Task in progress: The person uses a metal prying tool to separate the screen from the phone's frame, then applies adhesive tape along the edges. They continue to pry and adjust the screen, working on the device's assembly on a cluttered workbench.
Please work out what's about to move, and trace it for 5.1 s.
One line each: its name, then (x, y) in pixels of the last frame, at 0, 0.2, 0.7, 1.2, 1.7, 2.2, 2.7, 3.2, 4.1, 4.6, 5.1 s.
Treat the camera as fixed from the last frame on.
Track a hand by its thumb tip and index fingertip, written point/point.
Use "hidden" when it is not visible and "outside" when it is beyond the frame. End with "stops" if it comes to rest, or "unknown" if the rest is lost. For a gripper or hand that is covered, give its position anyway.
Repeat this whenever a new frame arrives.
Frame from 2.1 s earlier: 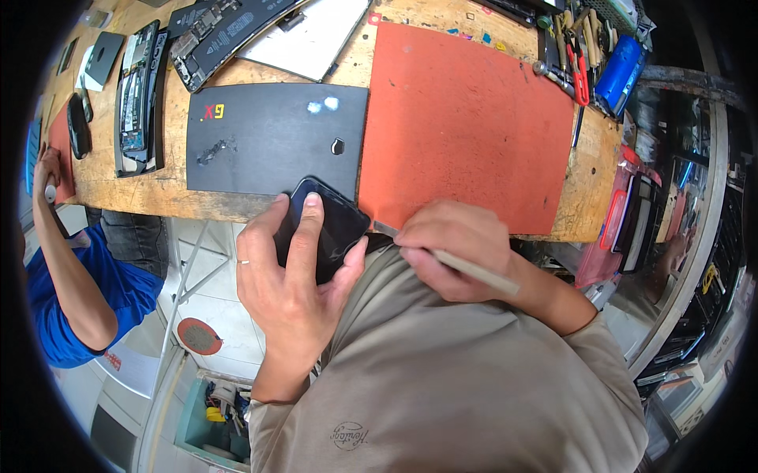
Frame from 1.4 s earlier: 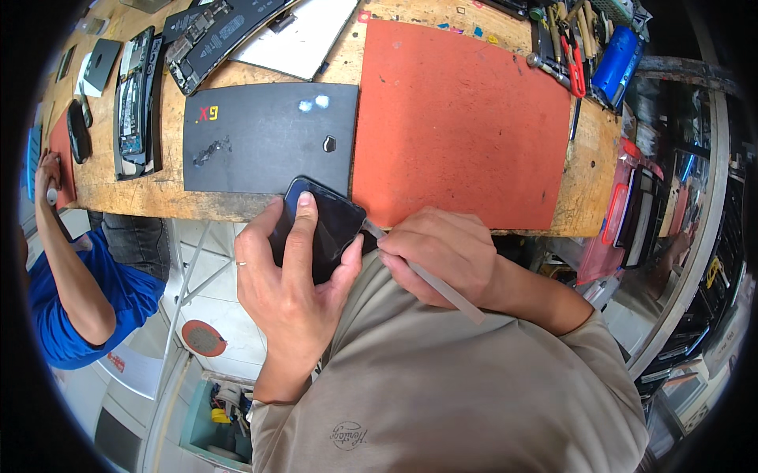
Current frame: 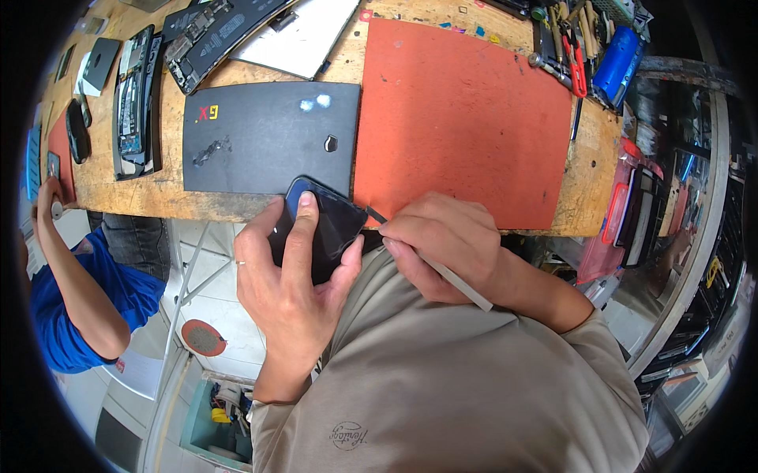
black phone screen: (317, 231) (318, 231) (317, 230) (307, 230) (308, 230) (300, 231) (267, 214) stops
flat metal prying tool: (432, 261) (431, 259) (415, 119) (402, 154) (400, 161) (390, 150) (413, 117) (396, 146) (401, 149) (409, 150) (416, 156)
left hand: (350, 245)/(309, 196) (350, 244)/(309, 196) (343, 244)/(306, 199) (339, 251)/(309, 202) (341, 253)/(311, 201) (335, 257)/(308, 203) (302, 263)/(310, 199) stops
right hand: (394, 235)/(392, 230) (391, 232)/(388, 227) (365, 127)/(358, 124) (353, 164)/(348, 156) (348, 168)/(346, 158) (343, 164)/(337, 151) (363, 138)/(361, 130) (347, 167)/(338, 153) (352, 165)/(344, 154) (361, 167)/(349, 154) (365, 168)/(363, 158)

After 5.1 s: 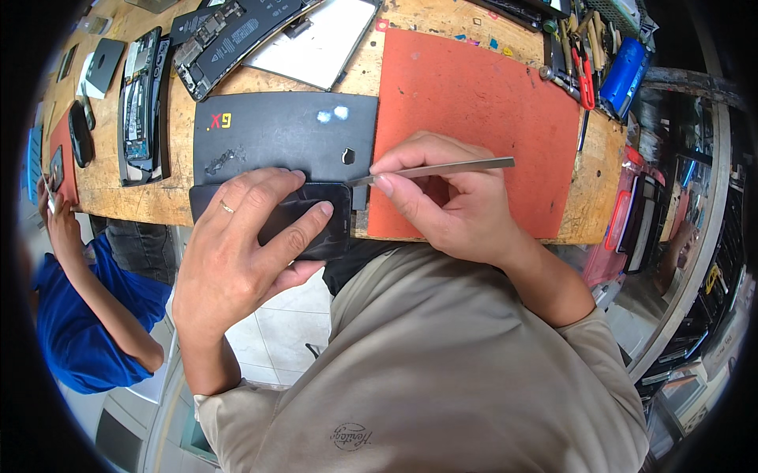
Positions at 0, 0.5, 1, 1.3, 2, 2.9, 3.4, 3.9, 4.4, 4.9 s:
black phone screen: (278, 220) (333, 220) (571, 173) (563, 165) (583, 162) (578, 170) (576, 171) (573, 168) (576, 154) (545, 149)
flat metal prying tool: (432, 169) (524, 82) (535, 89) stops
left hand: (314, 271)/(325, 208) (371, 254)/(337, 220) (547, 193)/(618, 205) (540, 177)/(532, 95) (563, 148)/(570, 127) (559, 172)/(569, 154) (559, 172)/(566, 154) (559, 166)/(565, 149) (540, 145)/(550, 121) (514, 112)/(514, 88)
right hand: (381, 180)/(379, 170) (530, 94)/(539, 98) (581, 182)/(606, 158) (574, 169)/(587, 156) (589, 156)/(608, 147) (585, 175)/(609, 170) (580, 175)/(607, 173) (575, 171)/(601, 171) (573, 165)/(613, 136) (568, 150)/(588, 136)

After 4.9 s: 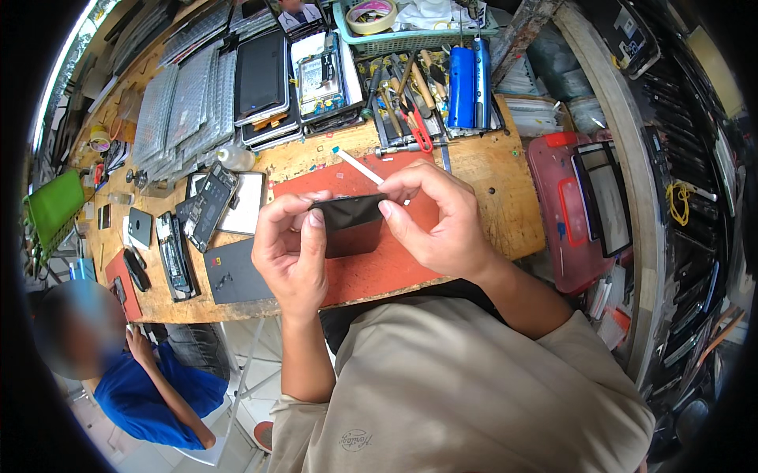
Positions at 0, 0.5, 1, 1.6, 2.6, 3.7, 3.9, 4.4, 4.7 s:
black phone screen: (351, 222) (344, 219) (364, 246) (370, 247) (367, 255) (367, 259) (366, 259) (367, 257) (378, 261)
left hand: (316, 214)/(305, 203) (323, 206)/(303, 189) (335, 215)/(317, 197) (341, 217)/(326, 203) (339, 237)/(321, 223) (339, 244)/(319, 228) (338, 243)/(318, 229) (336, 240)/(316, 223) (353, 239)/(330, 218)
right hand: (385, 208)/(385, 191) (377, 188)/(375, 182) (378, 197)/(380, 193) (380, 199)/(382, 196) (391, 214)/(386, 206) (368, 227)/(360, 219) (369, 226)/(360, 219) (376, 212)/(362, 179) (355, 225)/(341, 191)

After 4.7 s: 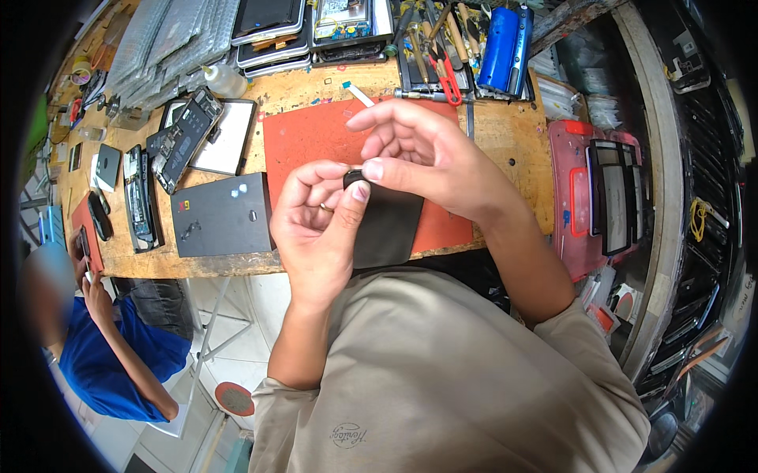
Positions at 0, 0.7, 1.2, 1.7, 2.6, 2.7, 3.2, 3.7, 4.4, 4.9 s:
black phone screen: (385, 220) (392, 220) (370, 188) (369, 191) (331, 196) (339, 205) (338, 190) (337, 181) (342, 198) (336, 183)
flat metal prying tool: (365, 99) (365, 99) (365, 99) (365, 99) (365, 99) (365, 99) (382, 117) (387, 95) (254, 161) (385, 83)
left hand: (357, 189)/(332, 161) (365, 189)/(343, 159) (354, 195)/(345, 180) (352, 196)/(350, 184) (383, 192)/(396, 184) (391, 203)/(403, 196) (397, 186)/(406, 177) (408, 182)/(415, 172) (433, 178)/(420, 166) (407, 185)/(415, 165)
right hand: (365, 172)/(350, 130) (395, 182)/(384, 163) (391, 189)/(386, 177) (384, 196)/(377, 187) (422, 181)/(425, 162) (436, 156)/(434, 141) (397, 140)/(409, 131) (413, 114)/(409, 107) (260, 184)/(262, 179) (370, 95)/(367, 91)

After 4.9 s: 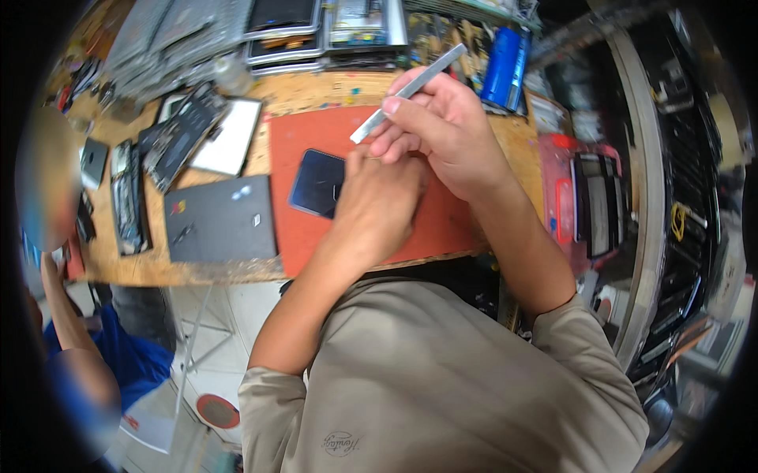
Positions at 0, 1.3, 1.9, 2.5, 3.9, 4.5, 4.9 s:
black phone screen: (336, 189) (352, 199) (354, 199) (354, 199) (358, 197) (351, 195) (347, 197)
flat metal prying tool: (407, 92) (475, 202) (474, 206) (472, 210) (465, 204) (501, 190) (462, 136)
left hand: (407, 194)/(415, 174) (398, 221)/(406, 190) (379, 235)/(403, 189) (378, 232)/(403, 191) (376, 231)/(405, 144) (389, 226)/(410, 146) (389, 205)/(426, 150)
right hand: (388, 103)/(382, 99) (425, 202)/(437, 198) (425, 205)/(441, 202) (426, 210)/(441, 206) (424, 195)/(431, 194) (466, 184)/(467, 176) (439, 190)/(445, 179)

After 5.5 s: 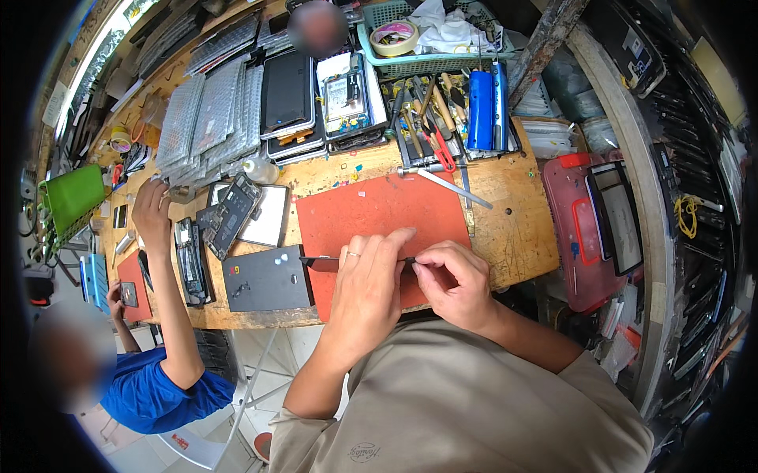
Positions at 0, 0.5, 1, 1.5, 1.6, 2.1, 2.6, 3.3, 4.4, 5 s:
black phone screen: (355, 263) (356, 262) (356, 263) (389, 261) (392, 259) (391, 258) (387, 261) (374, 265) (282, 312) (289, 315)
flat metal prying tool: (455, 188) (455, 188) (455, 188) (455, 188) (455, 188) (455, 188) (455, 188) (455, 188) (456, 185) (380, 237)
left hand: (393, 268)/(410, 231) (392, 268)/(410, 234) (400, 268)/(404, 257) (376, 252)/(370, 247) (368, 247)/(360, 238) (377, 250)/(367, 238) (368, 254)/(356, 241) (336, 241)/(322, 224) (232, 302)/(230, 292) (243, 311)/(240, 306)
right hand: (418, 264)/(421, 260) (416, 268)/(421, 261) (416, 269)/(421, 263) (421, 270)/(431, 237) (427, 262)/(434, 238) (404, 252)/(406, 243) (400, 256)/(405, 237) (407, 254)/(407, 240) (462, 188)/(466, 180) (374, 245)/(373, 236)

